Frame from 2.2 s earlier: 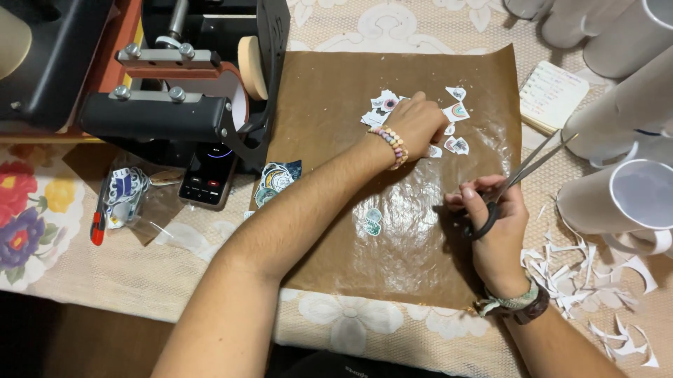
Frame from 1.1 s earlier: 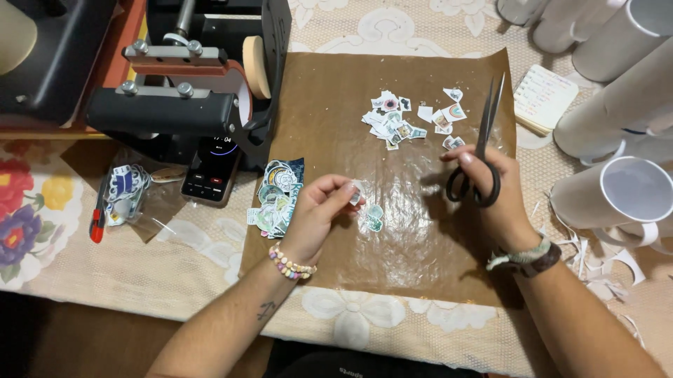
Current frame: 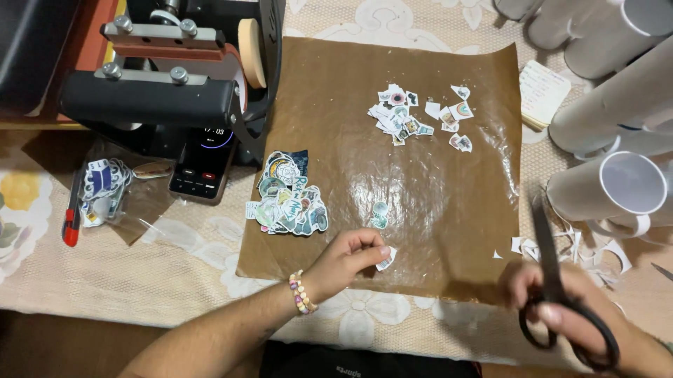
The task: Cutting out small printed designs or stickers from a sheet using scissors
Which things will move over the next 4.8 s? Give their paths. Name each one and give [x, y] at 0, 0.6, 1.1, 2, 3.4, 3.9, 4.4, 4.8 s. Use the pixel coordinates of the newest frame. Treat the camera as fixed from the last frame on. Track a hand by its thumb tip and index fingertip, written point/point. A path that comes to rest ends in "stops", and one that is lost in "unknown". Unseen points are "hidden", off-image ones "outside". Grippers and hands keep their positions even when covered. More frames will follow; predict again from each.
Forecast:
black-handled scissors: [554, 289] [491, 184] [565, 145] [492, 159] [491, 169] [497, 161] stops
small teal and white sticker: [386, 258] [439, 205] [501, 155] [504, 117] [494, 132] [497, 125] [492, 132] [493, 132]
left hand: [390, 251]/[379, 263] [440, 200]/[434, 211] [505, 153]/[495, 149] [490, 122]/[491, 129] [488, 132]/[485, 139] [497, 135]/[498, 133] [490, 136]/[475, 165] [492, 137]/[477, 167]
right hand: [524, 309]/[514, 311] [443, 216]/[464, 201] [499, 166]/[531, 157] [449, 191]/[462, 197] [451, 199]/[469, 209] [451, 187]/[470, 200] stops

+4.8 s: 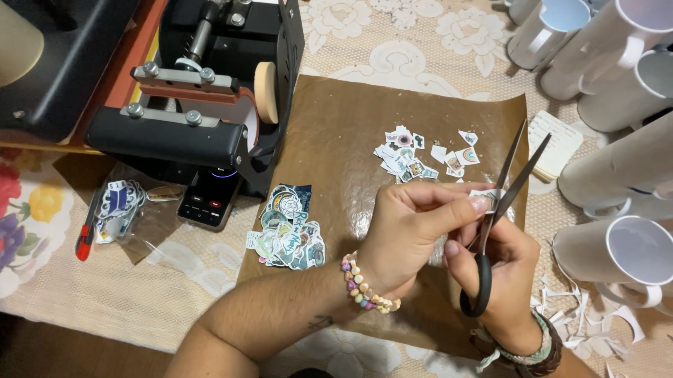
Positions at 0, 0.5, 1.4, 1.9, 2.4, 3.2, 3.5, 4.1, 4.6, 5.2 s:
black-handled scissors: [491, 220] [499, 232] [497, 263] [496, 236] [497, 235] [507, 253] [504, 264] [496, 260] stops
small teal and white sticker: [486, 200] [491, 209] [485, 232] [491, 208] [490, 212] [496, 222] [491, 231] [484, 232] [486, 232] [483, 239]
left hand: [485, 204]/[467, 233] [487, 213]/[481, 224] [482, 236]/[479, 226] [496, 215]/[476, 248] [493, 218]/[473, 249] [493, 231]/[492, 224] [488, 238]/[486, 227] [485, 241]/[473, 242] [484, 240]/[480, 230] [483, 246]/[476, 241]
right hand: [448, 241]/[466, 253] [457, 256]/[478, 270] [465, 291]/[482, 301] [455, 259]/[470, 273] [458, 257]/[473, 271] [473, 281]/[487, 286] [478, 294]/[495, 304] [469, 291]/[487, 297] [467, 289]/[483, 297] [467, 290]/[482, 299]

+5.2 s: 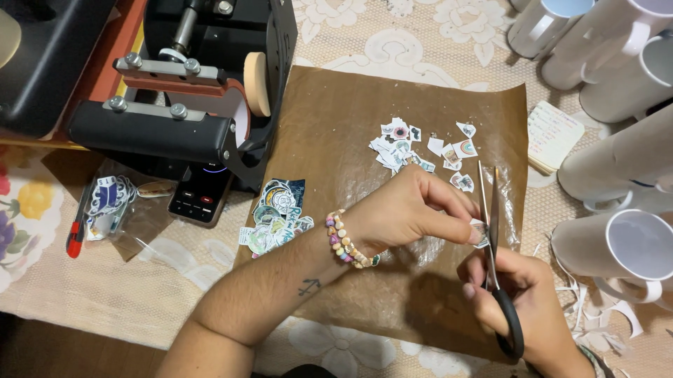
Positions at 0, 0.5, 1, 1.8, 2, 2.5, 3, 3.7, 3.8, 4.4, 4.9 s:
black-handled scissors: [491, 257] [496, 264] [500, 265] [606, 266] [588, 210] [552, 192] [504, 230] [496, 222] [496, 221] [492, 221] [493, 227]
small teal and white sticker: [480, 233] [480, 239] [479, 237] [540, 215] [494, 189] [495, 202] [499, 190] [496, 194] [496, 194] [492, 194] [491, 201]
left hand: [479, 240]/[472, 235] [478, 246]/[473, 241] [477, 246]/[477, 236] [535, 219]/[543, 213] [493, 194]/[506, 175] [489, 202]/[505, 170] [492, 192]/[492, 190] [494, 193]/[494, 202] [494, 193]/[496, 199] [491, 197]/[486, 203] [487, 204]/[486, 200]
right hand: [463, 284]/[478, 293] [469, 293]/[485, 304] [472, 291]/[487, 298] [524, 278]/[545, 286] [525, 216]/[548, 222] [499, 203]/[526, 212] [464, 234]/[484, 247] [451, 235]/[471, 250] [450, 236]/[471, 249] [449, 237]/[470, 253] [453, 244]/[475, 258]

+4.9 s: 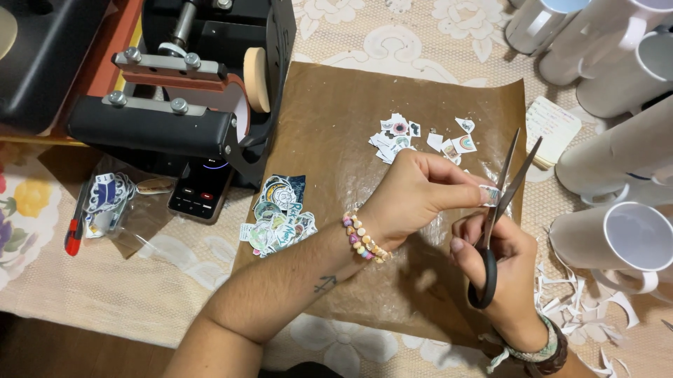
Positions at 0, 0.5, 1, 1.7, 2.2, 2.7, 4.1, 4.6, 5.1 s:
black-handled scissors: [492, 220] [492, 231] [504, 229] [508, 229] [511, 239] [510, 244] [512, 250] stops
small teal and white sticker: [490, 195] [486, 204] [498, 204] [506, 206] [506, 210] [502, 213] [500, 218] stops
left hand: [485, 198]/[485, 194] [483, 206]/[482, 201] [495, 208]/[496, 199] [509, 210]/[488, 242] [507, 216]/[500, 226] [500, 219]/[498, 217] [496, 224]/[495, 218] stops
right hand: [453, 238]/[474, 252] [458, 256]/[475, 266] [466, 255]/[482, 265] [468, 249]/[483, 260] [472, 261]/[490, 275] [470, 268]/[492, 278] [479, 277]/[496, 281] stops

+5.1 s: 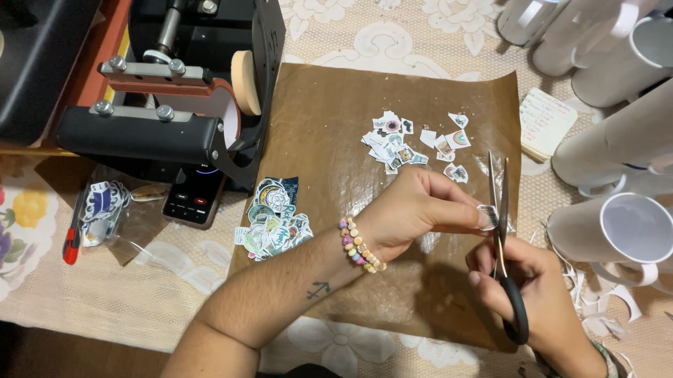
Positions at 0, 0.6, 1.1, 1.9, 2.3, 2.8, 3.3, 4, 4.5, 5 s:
black-handled scissors: [500, 247] [500, 251] [513, 248] [489, 236] [489, 236] [490, 237] [493, 242] [529, 203] [393, 221] [376, 222]
small teal and white sticker: [488, 217] [488, 220] [487, 215] [478, 214] [479, 216] [479, 217] [479, 222] [468, 210] [375, 252] [365, 254]
left hand: [485, 223]/[483, 215] [484, 226]/[483, 221] [486, 217]/[492, 207] [478, 213]/[466, 177] [480, 212]/[464, 177] [480, 215]/[465, 180] [481, 219]/[465, 185] [461, 214]/[462, 208] [366, 191]/[372, 208] [362, 217]/[354, 234]
right hand: [469, 274]/[489, 282] [472, 279]/[488, 287] [478, 274]/[500, 282] [459, 263]/[476, 269] [458, 262]/[476, 268] [459, 265]/[477, 270] [464, 270]/[481, 277] [475, 216]/[500, 224] [381, 253]/[392, 242] [373, 255]/[382, 243]

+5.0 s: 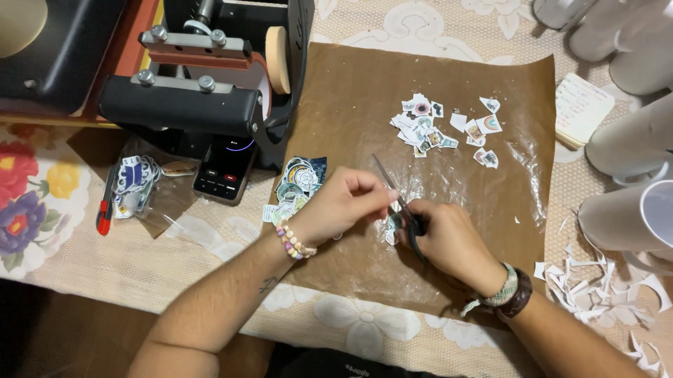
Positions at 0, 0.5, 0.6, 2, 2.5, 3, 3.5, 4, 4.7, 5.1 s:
black-handled scissors: [402, 206] [444, 200] [445, 200] [508, 182] [510, 184] [505, 184] [527, 180] [552, 178] [554, 182] [572, 178]
small sticker with brown picture: [434, 138] [434, 138] [434, 138] [434, 138] [434, 138] [436, 138] [475, 164] [488, 178] [491, 177] [508, 170]
left hand: [394, 197]/[385, 214] [243, 196]/[188, 164] [242, 201]/[182, 166] [329, 180]/[336, 167] [436, 141]/[436, 131] [432, 147]/[437, 133] [459, 157]/[459, 154] [476, 193]/[468, 184] [491, 179]/[493, 175] [499, 179]/[495, 172]
right hand: [399, 238]/[407, 227] [418, 216]/[428, 210] [419, 217]/[428, 211] [475, 186]/[496, 171] [472, 187]/[498, 171] [470, 188]/[494, 171] [482, 189]/[504, 176] [494, 188]/[526, 184] [496, 193]/[530, 191] [510, 183]/[545, 187]

